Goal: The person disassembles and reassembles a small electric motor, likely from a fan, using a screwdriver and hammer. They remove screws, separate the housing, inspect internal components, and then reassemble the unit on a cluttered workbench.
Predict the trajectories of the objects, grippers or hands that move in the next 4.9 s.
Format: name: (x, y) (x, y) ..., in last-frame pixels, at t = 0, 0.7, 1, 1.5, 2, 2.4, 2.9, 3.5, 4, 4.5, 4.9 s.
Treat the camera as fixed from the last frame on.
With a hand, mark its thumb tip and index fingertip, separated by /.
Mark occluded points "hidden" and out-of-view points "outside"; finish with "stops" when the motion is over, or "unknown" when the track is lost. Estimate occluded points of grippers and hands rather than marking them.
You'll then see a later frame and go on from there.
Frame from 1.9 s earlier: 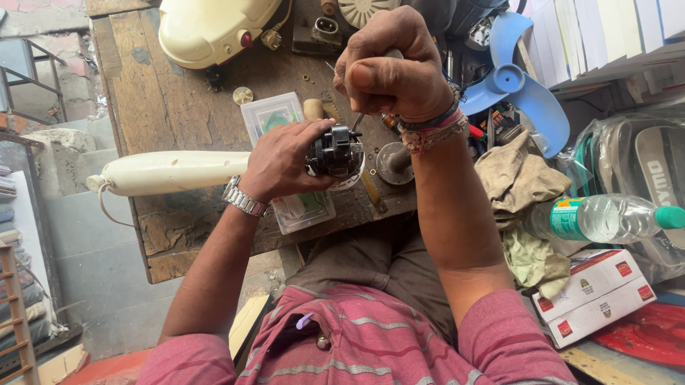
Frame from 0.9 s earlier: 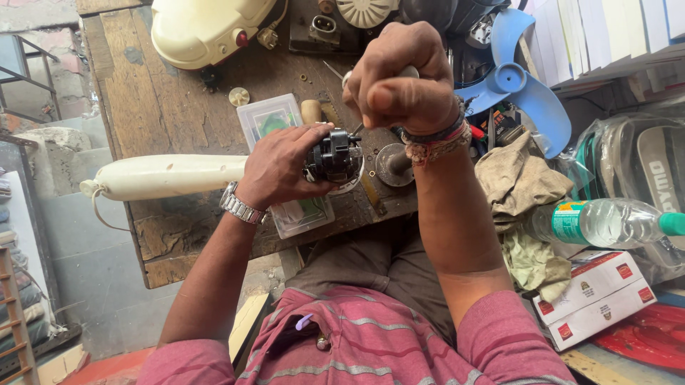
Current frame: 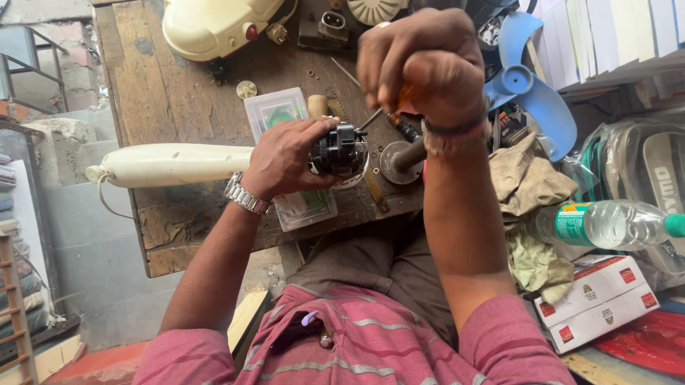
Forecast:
fan motor with cream stand arm: (336, 153) (336, 154) (336, 153) (337, 153) (336, 162) (332, 163) (333, 151) (349, 137) (336, 143) (326, 133) (331, 130)
orange-handled screwdriver: (393, 103) (379, 116) (367, 125) (376, 116) (379, 116) (398, 98) (504, 146) (431, 152) stops
left hand: (337, 181)/(336, 121) (334, 184)/(334, 121) (332, 181)/(334, 121) (334, 180)/(334, 121) (337, 188)/(335, 135) (331, 188)/(331, 131) (333, 179)/(327, 126) (351, 156)/(345, 106) (338, 149)/(325, 107) (322, 123)/(319, 85) (322, 123)/(313, 97)
right hand: (416, 63)/(387, 92) (414, 56)/(388, 71) (389, 108)/(381, 121) (406, 67)/(381, 91) (411, 29)/(395, 54) (393, 86)/(431, 86) (514, 178)/(517, 160) (397, 195)/(403, 179) (366, 187)/(371, 156) (356, 182)/(366, 150) (335, 185)/(332, 179)

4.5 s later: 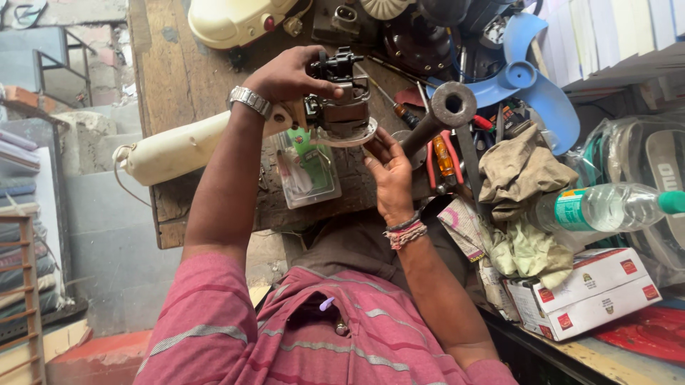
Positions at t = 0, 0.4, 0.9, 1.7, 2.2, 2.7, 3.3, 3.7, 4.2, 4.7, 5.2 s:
fan motor with cream stand arm: (341, 109) (346, 108) (346, 109) (351, 109) (353, 113) (364, 112) (369, 111) (369, 111) (366, 116) (365, 124) (365, 118)
wooden-handled ball-peen hammer: (447, 190) (447, 190) (447, 190) (447, 190) (447, 190) (447, 190) (447, 190) (467, 191) (472, 199) (414, 185) (396, 197)
left hand: (338, 97)/(337, 66) (338, 98)/(331, 77) (336, 99)/(329, 72) (343, 90)/(331, 76) (350, 124)/(341, 67) (361, 138)/(360, 82) (367, 134)/(369, 79) (366, 135)/(369, 79) (362, 144)/(369, 87) (363, 150)/(371, 92) (364, 134)/(366, 79)
right hand: (367, 160)/(377, 131) (346, 166)/(343, 162) (345, 165)/(344, 160) (355, 170)/(354, 167) (370, 165)/(371, 154) (452, 188)/(461, 173) (462, 199)/(476, 180) (471, 200)/(478, 187) (486, 190)/(468, 202) (404, 178)/(399, 181) (388, 222)/(391, 194)

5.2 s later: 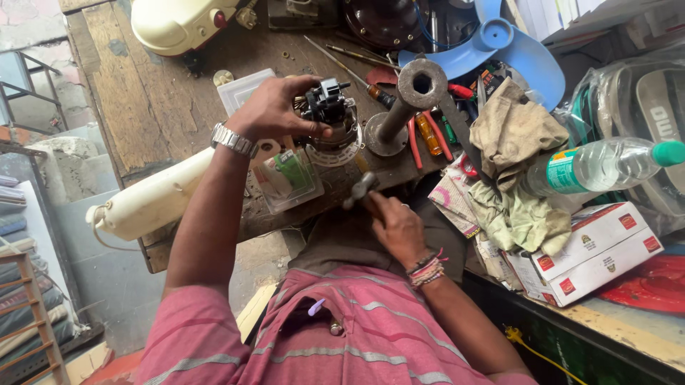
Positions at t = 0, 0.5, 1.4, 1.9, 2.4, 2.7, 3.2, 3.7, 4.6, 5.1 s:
fan motor with cream stand arm: (329, 120) (334, 114) (308, 120) (304, 116) (299, 111) stops
wooden-handled ball-peen hammer: (370, 203) (370, 226) (370, 226) (370, 226) (370, 226) (370, 226) (370, 226) (370, 226) (345, 207) (364, 220)
left hand: (330, 139)/(323, 78) (332, 126)/(325, 78) (286, 120)/(286, 77) (282, 113)/(286, 80) (275, 98)/(283, 84) (271, 98)/(277, 84) (267, 91)/(275, 83) stops
right hand: (375, 219)/(373, 191) (347, 168)/(349, 158) (336, 173)/(326, 164) (334, 165)/(328, 156) (333, 164)/(330, 176) (339, 159)/(335, 178) (324, 174)/(335, 173) (341, 160)/(332, 178) (359, 209)/(367, 193) (382, 225)/(378, 204)

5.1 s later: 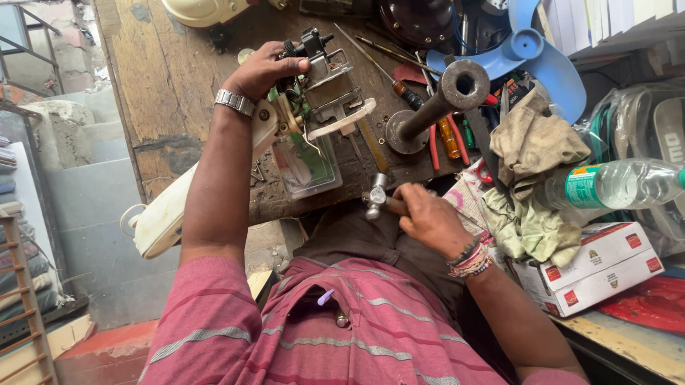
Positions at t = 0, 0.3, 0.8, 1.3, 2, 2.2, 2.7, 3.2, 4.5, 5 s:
fan motor with cream stand arm: (329, 90) (329, 89) (324, 93) (327, 95) (329, 93) (327, 91) (327, 89) (327, 92) (326, 96) (323, 139)
wooden-handled ball-peen hammer: (396, 206) (398, 227) (395, 222) (391, 206) (392, 191) stops
left hand: (304, 67)/(305, 65) (305, 70)/(304, 69) (302, 68)/(304, 66) (305, 69)/(305, 70) (305, 68)/(302, 71) (304, 69)/(300, 72) (302, 68)/(301, 70) (302, 66)/(301, 69) (302, 74)/(302, 75) (313, 109)/(320, 92)
right hand: (400, 217)/(399, 195) (410, 229)/(396, 224) (411, 215)/(405, 214) (404, 203)/(402, 203) (356, 161)/(350, 168) (357, 160)/(349, 175) (357, 160)/(350, 170) (361, 157)/(354, 169) (360, 152)/(353, 170) (321, 210)/(319, 231)

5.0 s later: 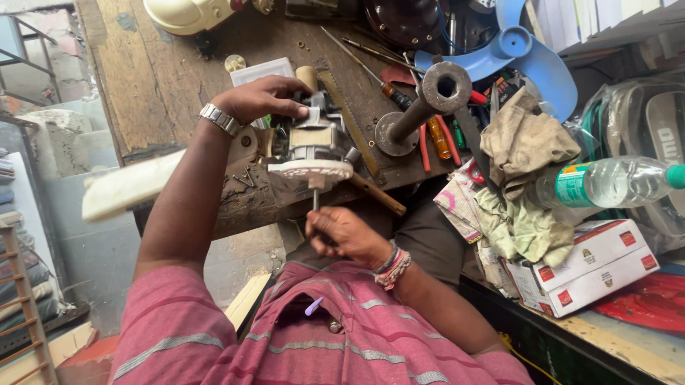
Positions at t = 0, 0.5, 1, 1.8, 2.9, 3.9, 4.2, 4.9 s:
fan motor with cream stand arm: (314, 141) (311, 159) (318, 152) (311, 153) stops
orange-handled screwdriver: (436, 130) (436, 130) (443, 127) (495, 160) (431, 140) (425, 140) stops
left hand: (302, 112)/(310, 94) (329, 131)/(325, 101) (335, 115)/(338, 103) (324, 107)/(334, 100) (331, 136)/(340, 108) (330, 135)/(335, 106) stops
right hand: (313, 213)/(311, 234) (293, 232)/(289, 253) (445, 155)/(453, 138) (529, 190)/(534, 180) (473, 154)/(475, 142) (473, 140)/(460, 133) (450, 148)/(450, 143) (466, 134)/(452, 134)

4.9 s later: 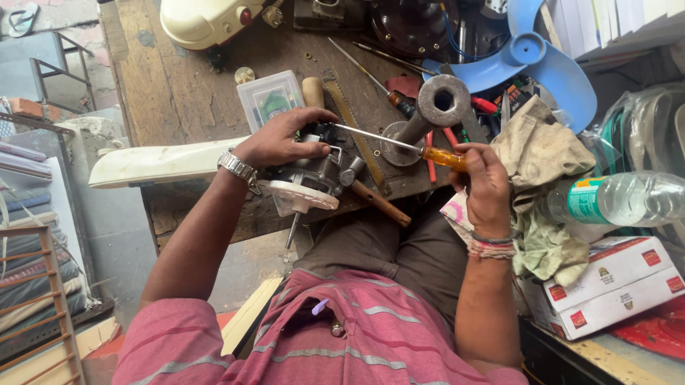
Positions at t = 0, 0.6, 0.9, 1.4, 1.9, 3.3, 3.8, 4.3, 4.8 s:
orange-handled screwdriver: (426, 153) (425, 154) (424, 153) (419, 165) (404, 191) (397, 190) (399, 192) (402, 187) (415, 176)
left hand: (329, 152)/(335, 118) (327, 149)/(335, 117) (326, 146)/(334, 116) (325, 145)/(335, 116) (321, 148)/(331, 122) (314, 149)/(325, 125) (316, 149)/(326, 125) stops
right hand: (471, 147)/(458, 146) (478, 162)/(460, 150) (464, 165)/(468, 147) (442, 177)/(446, 168) (426, 202)/(430, 196) (426, 194)/(418, 198) (426, 198)/(420, 198) (437, 188)/(422, 192) (451, 181)/(448, 173)

